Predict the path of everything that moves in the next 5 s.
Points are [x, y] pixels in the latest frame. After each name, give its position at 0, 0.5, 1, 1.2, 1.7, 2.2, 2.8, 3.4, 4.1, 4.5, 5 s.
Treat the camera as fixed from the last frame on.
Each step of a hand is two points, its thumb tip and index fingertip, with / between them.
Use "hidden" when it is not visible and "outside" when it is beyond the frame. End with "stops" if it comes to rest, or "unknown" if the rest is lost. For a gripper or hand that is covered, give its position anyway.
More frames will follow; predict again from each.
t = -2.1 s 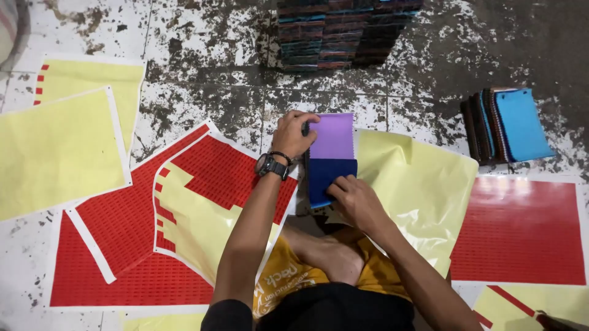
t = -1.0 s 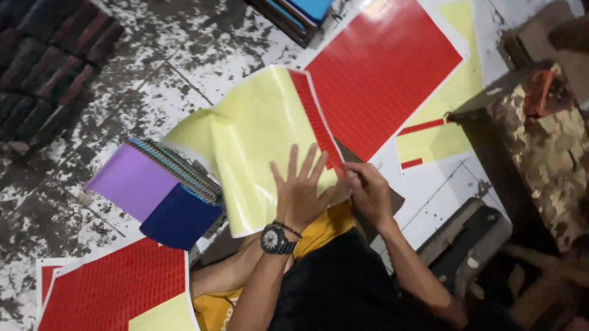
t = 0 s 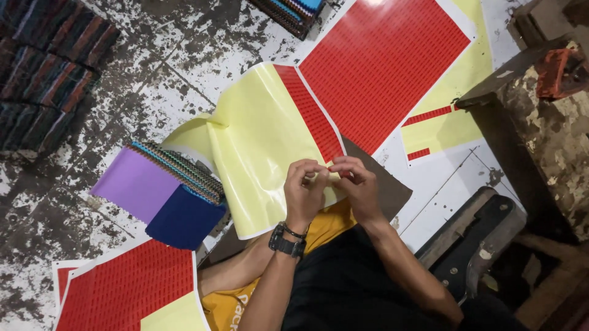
small red sticker: [332, 169] [313, 149] [313, 149] [310, 146] [304, 150] [299, 146] [296, 139] [294, 124] [278, 126] stops
small red sticker: hidden hidden hidden [327, 164] [317, 161] [309, 150] [308, 153] [300, 133] [278, 131] stops
small red sticker: hidden hidden hidden hidden hidden [325, 169] [317, 157] [310, 144] [298, 140] stops
left hand: [327, 171]/[323, 169] [319, 171]/[309, 152] [318, 172]/[309, 152] [325, 172]/[308, 147] [320, 170]/[302, 151] [322, 171]/[297, 146] [317, 168]/[292, 144] [321, 157]/[297, 132] [282, 149]/[277, 129] [275, 153]/[274, 131] [275, 156]/[275, 134]
right hand: [330, 177]/[330, 167] [326, 161]/[334, 157] [327, 162]/[332, 157] [327, 171]/[332, 162] [324, 159]/[332, 153] [333, 160]/[337, 151] [325, 156]/[331, 151] [330, 157]/[334, 143] [299, 183]/[304, 174] [317, 148]/[327, 142] [316, 147]/[329, 140]

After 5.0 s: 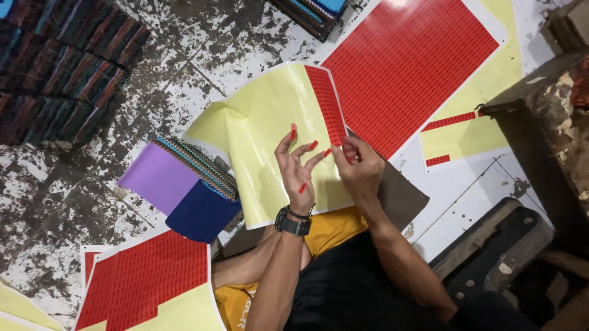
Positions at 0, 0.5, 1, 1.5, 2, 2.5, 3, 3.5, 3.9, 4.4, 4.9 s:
small red sticker: [294, 128] [295, 128] [292, 128] [293, 129] [293, 131] [248, 133] [110, 203] [110, 222] [114, 221] [118, 192] [123, 184]
small red sticker: [294, 134] [293, 135] [289, 133] [289, 135] [288, 136] [242, 138] [104, 212] [87, 211] [91, 211] hidden hidden
small red sticker: [314, 145] [313, 144] [312, 144] [312, 145] [311, 147] [268, 146] [135, 204] hidden hidden hidden hidden
small red sticker: [327, 153] [327, 152] [325, 151] [325, 152] [323, 153] [282, 152] [151, 207] hidden hidden hidden hidden
small red sticker: [302, 188] [301, 187] [303, 191] [302, 194] [302, 195] [266, 194] [172, 255] [137, 259] [140, 255] hidden hidden
small red sticker: hidden hidden [299, 183] [298, 186] [299, 187] [260, 186] [162, 247] [129, 250] [132, 246] hidden hidden
left hand: [291, 156]/[292, 134] [289, 155]/[292, 134] [281, 153]/[289, 133] [283, 156]/[288, 135] [282, 159]/[289, 136] [236, 159]/[244, 136] [111, 235]/[108, 210] [80, 235]/[113, 216] [85, 230]/[116, 215] [112, 222]/[98, 210] [127, 210]/[125, 198]
right hand: [331, 148]/[346, 141] [334, 148]/[339, 144] [321, 169]/[337, 152] [330, 144]/[339, 139] [331, 144]/[341, 140] [273, 204]/[277, 197] [187, 259]/[187, 222] [119, 215]/[112, 215] [126, 218]/[121, 217] [127, 194]/[126, 190] [130, 183]/[128, 182]

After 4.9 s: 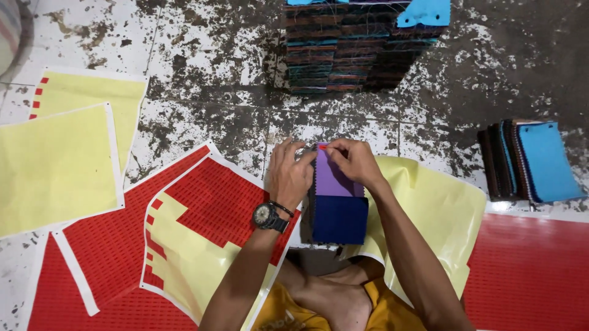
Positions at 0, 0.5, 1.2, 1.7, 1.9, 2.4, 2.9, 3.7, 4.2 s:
left hand: [304, 163]/[313, 156] [312, 159]/[319, 151] [308, 159]/[319, 138] [303, 159]/[316, 144] [306, 157]/[321, 150] [309, 157]/[321, 151] [302, 162]/[308, 139] [311, 157]/[324, 139] [304, 154]/[318, 149]
right hand: [328, 152]/[324, 149] [338, 156]/[338, 139] [334, 162]/[332, 156] [330, 150]/[328, 148] [328, 152]/[327, 151] [337, 151]/[336, 145] [341, 149]/[346, 156] [331, 158]/[327, 155] [329, 152]/[326, 152]

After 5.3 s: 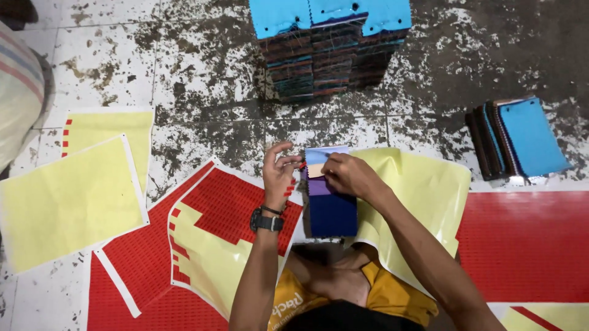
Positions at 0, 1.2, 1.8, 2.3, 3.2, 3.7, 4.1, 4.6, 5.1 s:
small red sticker: [302, 165] [312, 156] hidden hidden hidden hidden hidden hidden hidden
left hand: [289, 166]/[289, 145] [288, 172]/[299, 160] [297, 165]/[309, 157] [285, 160]/[287, 146] [287, 159]/[289, 152] [302, 163]/[310, 159] [291, 163]/[302, 153] [304, 147]/[312, 141] [288, 154]/[294, 149]
right hand: [327, 178]/[329, 174] [317, 159]/[317, 161] [324, 157]/[321, 143] [324, 170]/[326, 170] [318, 164]/[316, 162] [314, 160]/[315, 161] [321, 153]/[324, 156] [316, 176]/[313, 173] [319, 162]/[315, 160]

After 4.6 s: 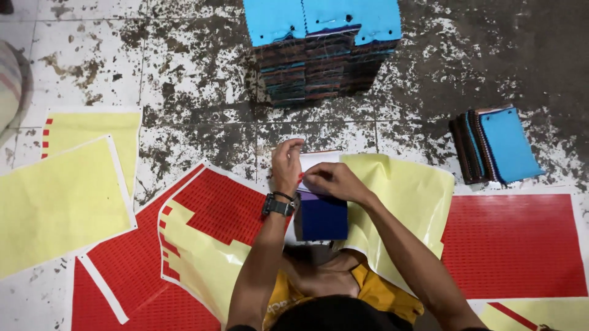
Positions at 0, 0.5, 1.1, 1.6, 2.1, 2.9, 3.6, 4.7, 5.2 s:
left hand: [296, 149]/[304, 143] [280, 155]/[286, 150] [296, 166]/[303, 161] [285, 153]/[294, 144] [288, 144]/[294, 139] [294, 168]/[302, 162] [298, 161]/[311, 158] [302, 172]/[307, 164] [310, 175]/[316, 168]
right hand: [309, 178]/[305, 175] [310, 164]/[306, 162] [315, 157]/[314, 149] [313, 190]/[314, 183] [307, 181]/[306, 179] [307, 166]/[307, 165] [315, 182]/[317, 178] [333, 226]/[328, 216] [318, 251]/[324, 232]

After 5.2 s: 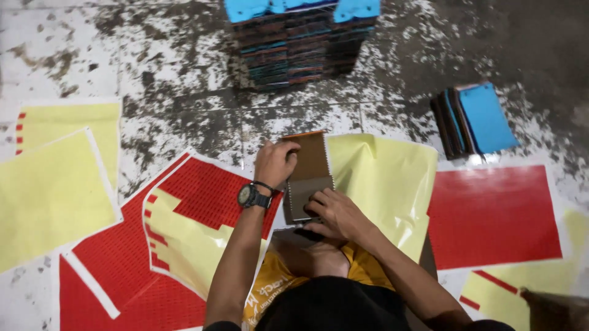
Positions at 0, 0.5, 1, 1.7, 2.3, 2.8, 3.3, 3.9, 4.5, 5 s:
yellow backing sheet with a strip of red stickers: [382, 188] [390, 191] [387, 195] [384, 194] [390, 190] [391, 190] [394, 188] [391, 184] [398, 187] [398, 187]
small red sticker: hidden hidden hidden [415, 210] [423, 197] [424, 192] [422, 184] [422, 179] [419, 177] [411, 168]
small red sticker: hidden hidden hidden hidden [421, 213] [424, 201] [424, 191] [420, 182] [416, 172] [408, 166]
small red sticker: hidden hidden hidden hidden hidden hidden [425, 207] [419, 194] [415, 192] [413, 188]
left hand: [295, 155]/[300, 148] [424, 209]/[438, 206] [414, 221]/[421, 205] [414, 210]/[411, 207] [424, 215]/[418, 199] [424, 213]/[418, 193] [423, 209]/[416, 183] [422, 207]/[419, 181] [419, 204]/[416, 178] [411, 185]/[407, 171]
right hand: [306, 229]/[311, 210] [443, 217]/[445, 208] [419, 215]/[426, 214] [417, 213]/[426, 213] [412, 224]/[420, 215] [419, 210]/[427, 211] [427, 216]/[433, 208] [420, 207]/[427, 207] [419, 197]/[422, 200] [417, 199]/[422, 200]

